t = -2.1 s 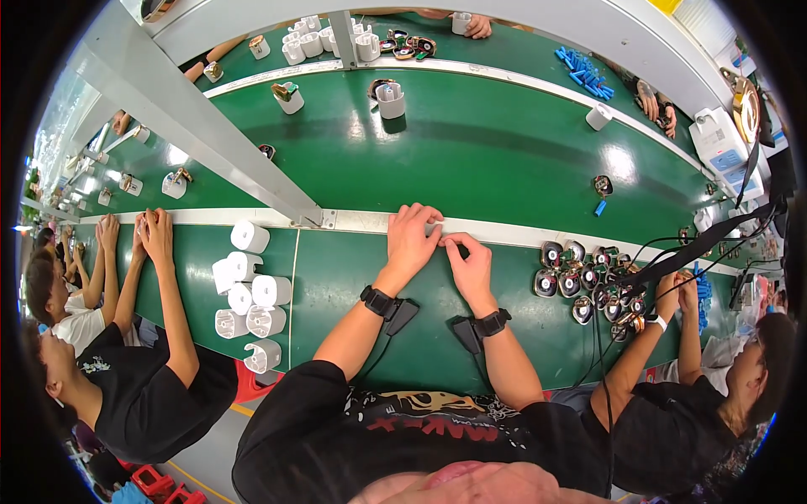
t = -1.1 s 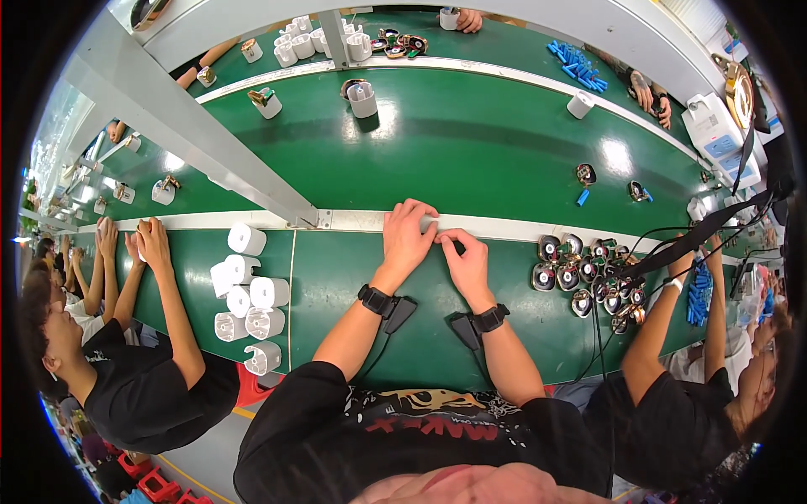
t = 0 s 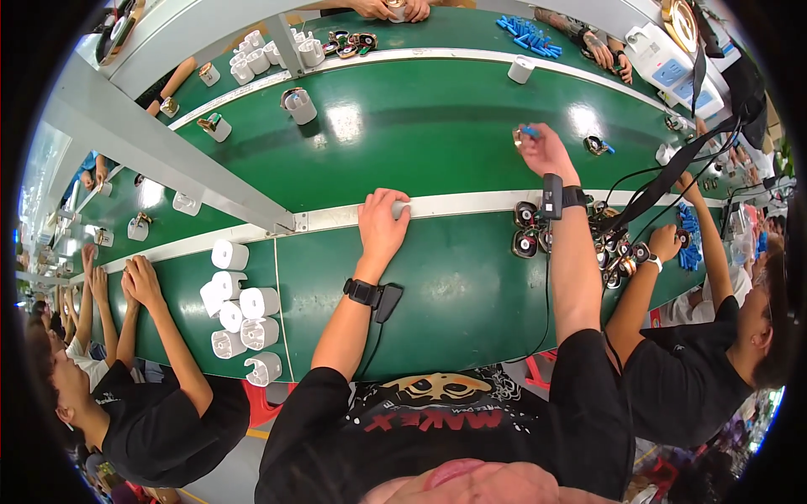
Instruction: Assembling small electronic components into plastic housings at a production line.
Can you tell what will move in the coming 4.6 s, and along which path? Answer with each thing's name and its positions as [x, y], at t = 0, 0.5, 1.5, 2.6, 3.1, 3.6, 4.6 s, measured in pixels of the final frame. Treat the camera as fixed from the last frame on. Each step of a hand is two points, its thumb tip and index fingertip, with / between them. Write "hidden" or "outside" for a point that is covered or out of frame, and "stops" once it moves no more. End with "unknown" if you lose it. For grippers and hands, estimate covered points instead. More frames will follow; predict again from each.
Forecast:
white plastic housing: [258, 302] [258, 302] [258, 303] [387, 220] [398, 211] [397, 214] [398, 206]
speaker module with blue battery: [523, 134] [460, 171] [453, 194] [450, 193] [453, 200] [450, 209] [424, 212]
left hand: [404, 210]/[403, 202] [402, 210]/[401, 202] [272, 306]/[241, 286] [405, 235]/[374, 202] [419, 224]/[387, 189] stops
right hand: [527, 126]/[520, 126] [463, 167]/[451, 157] [453, 176]/[441, 166] [446, 182]/[435, 173] [430, 200]/[424, 185] [425, 208]/[421, 194] [408, 215]/[413, 186]

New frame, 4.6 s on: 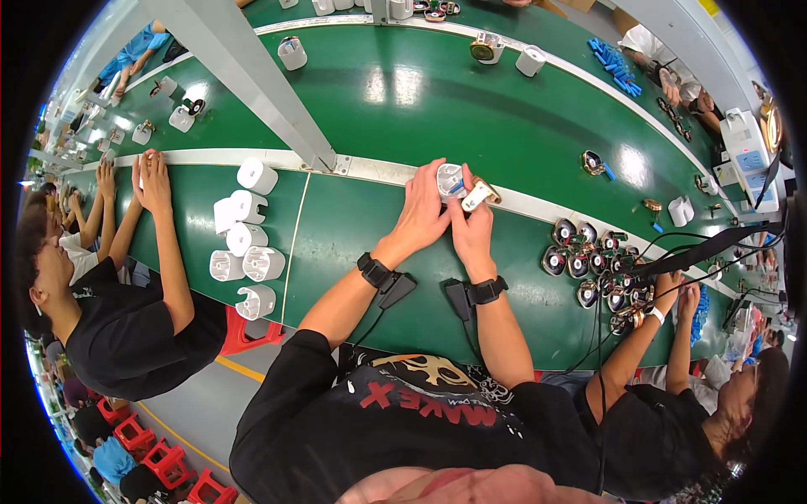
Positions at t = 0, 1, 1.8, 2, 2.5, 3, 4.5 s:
white plastic housing: [450, 180] [434, 134] [373, 130] stops
white plastic housing: [255, 301] [255, 301] [255, 301] [255, 301] [311, 288] [433, 218] [460, 205]
speaker module with blue battery: [479, 194] [451, 154] [388, 145] stops
speaker module with blue battery: [593, 163] [593, 163] [563, 145] [544, 141] [492, 190] [509, 199] [501, 193]
left hand: [457, 201]/[444, 161] [432, 149]/[419, 118] [235, 284]/[202, 276] [241, 297]/[208, 298] [323, 293]/[288, 277] [436, 235]/[420, 185] [459, 228]/[464, 188]
right hand: [452, 194]/[467, 167] [461, 224]/[465, 193] [577, 143]/[571, 149] [565, 140]/[550, 131] [504, 175]/[495, 160] [480, 189]/[477, 173] [469, 192]/[466, 175]

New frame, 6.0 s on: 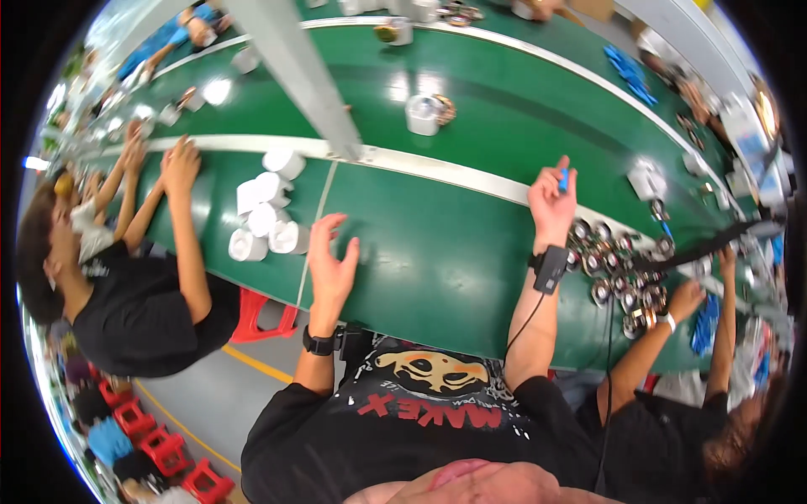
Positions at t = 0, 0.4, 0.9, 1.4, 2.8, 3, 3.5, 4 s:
white plastic housing: [289, 237] [289, 237] [325, 237] [456, 191] [468, 192] [467, 190] [471, 187] [417, 117]
speaker module with blue battery: [562, 179] [527, 183] [513, 174] [538, 165] [497, 151] [507, 161] [517, 173] [446, 108]
speaker module with blue battery: [658, 210] [658, 210] [658, 210] [658, 210] [658, 210] [658, 210] [658, 210] [618, 182]
left hand: [352, 242]/[341, 216] [298, 259]/[273, 247] [340, 239]/[305, 229] [454, 216]/[454, 175] [468, 219]/[470, 182] [468, 219]/[467, 184] [471, 218]/[470, 183] [418, 134]/[398, 107]
right hand: [575, 171]/[566, 156] [521, 166]/[514, 155] [497, 175]/[489, 164] [501, 178]/[493, 165] [478, 191]/[471, 181] [472, 186]/[467, 172] [482, 183]/[492, 169] [618, 186]/[624, 181]

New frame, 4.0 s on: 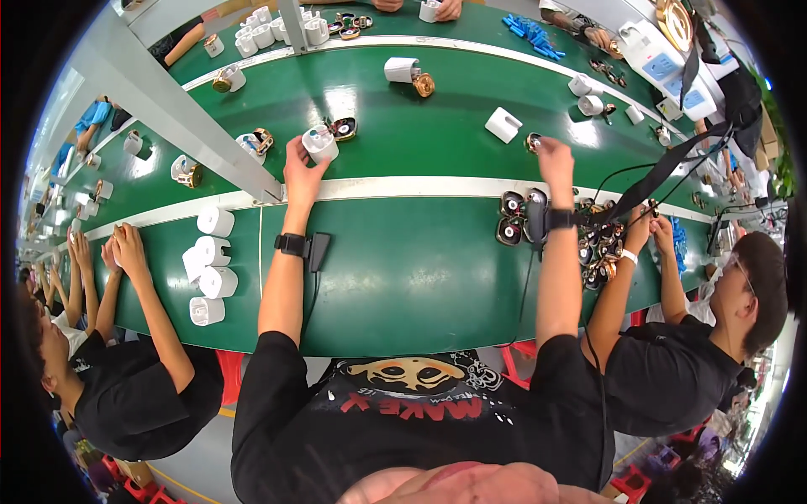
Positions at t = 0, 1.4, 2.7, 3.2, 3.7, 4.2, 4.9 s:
white plastic housing: [319, 144] [267, 144] stops
white plastic housing: [503, 125] [455, 141] [420, 188] [418, 187] [418, 192] [278, 131] [278, 131]
speaker module with blue battery: [342, 129] [290, 128] stops
speaker module with blue battery: [535, 144] [518, 171] [455, 176] [454, 178] [453, 182] [336, 102] [336, 102]
left hand: [328, 157]/[302, 137] [446, 159]/[443, 126] [434, 207]/[418, 177] [428, 204]/[415, 180] [426, 216]/[411, 185] [345, 158]/[314, 137] [352, 220]/[348, 204]
right hand: [538, 146]/[544, 139] [505, 167]/[496, 155] [429, 186]/[430, 173] [427, 184]/[423, 172] [425, 186]/[422, 173] [404, 207]/[402, 200] [511, 99]/[518, 88]

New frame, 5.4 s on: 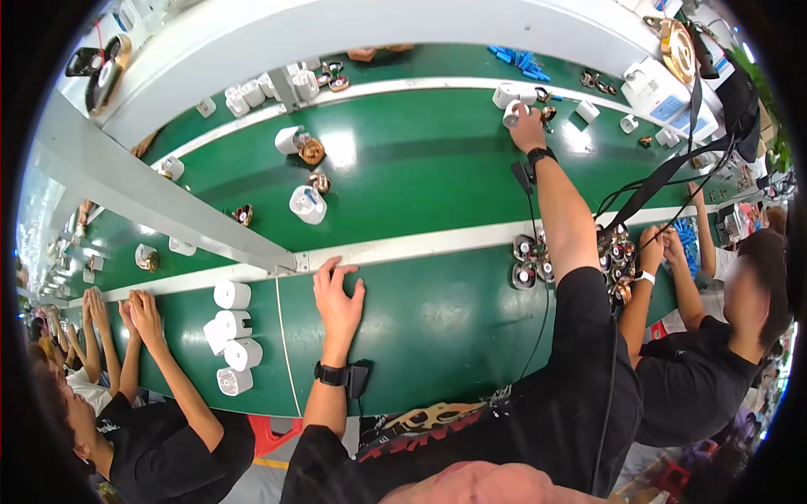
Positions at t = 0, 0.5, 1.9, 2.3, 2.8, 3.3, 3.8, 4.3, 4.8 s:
white plastic housing: [514, 115] [496, 129] [330, 346] [428, 266] [455, 237] [446, 228] stops
speaker module with circuit board: [549, 115] [549, 115] [549, 115] [549, 115] [549, 115] [549, 115] [506, 105] [511, 84] hidden
left hand: [358, 285]/[353, 273] [358, 284]/[352, 273] [352, 338]/[321, 320] [419, 274]/[402, 241] [444, 259]/[429, 227] [448, 257]/[432, 225] [449, 260]/[433, 229] [449, 256]/[432, 225] [448, 266]/[432, 236]
right hand: [515, 125]/[516, 109] [495, 119]/[504, 119] [346, 311]/[343, 306] [424, 240]/[421, 239] [478, 183]/[474, 180] [478, 144]/[491, 149] [492, 120]/[516, 113] [499, 96]/[516, 89] [470, 35]/[484, 33]

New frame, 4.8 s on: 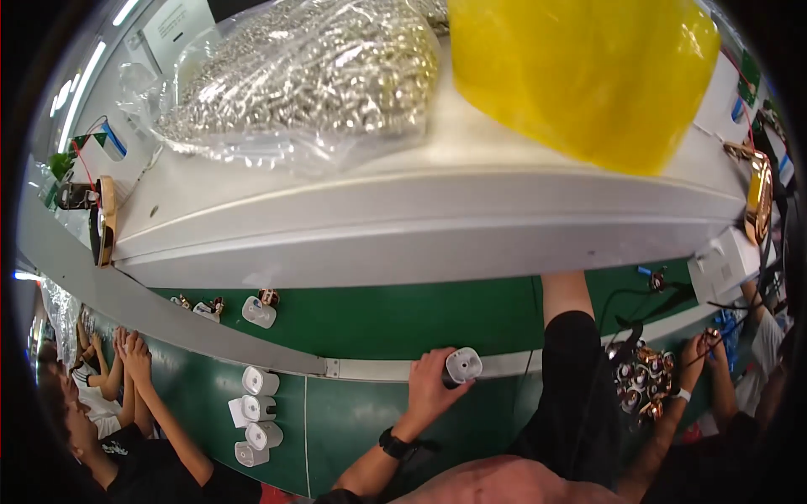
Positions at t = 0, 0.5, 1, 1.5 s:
right hand: [501, 127]/[515, 123] [508, 156]/[518, 155] [479, 320]/[477, 320] [476, 332]/[474, 331]

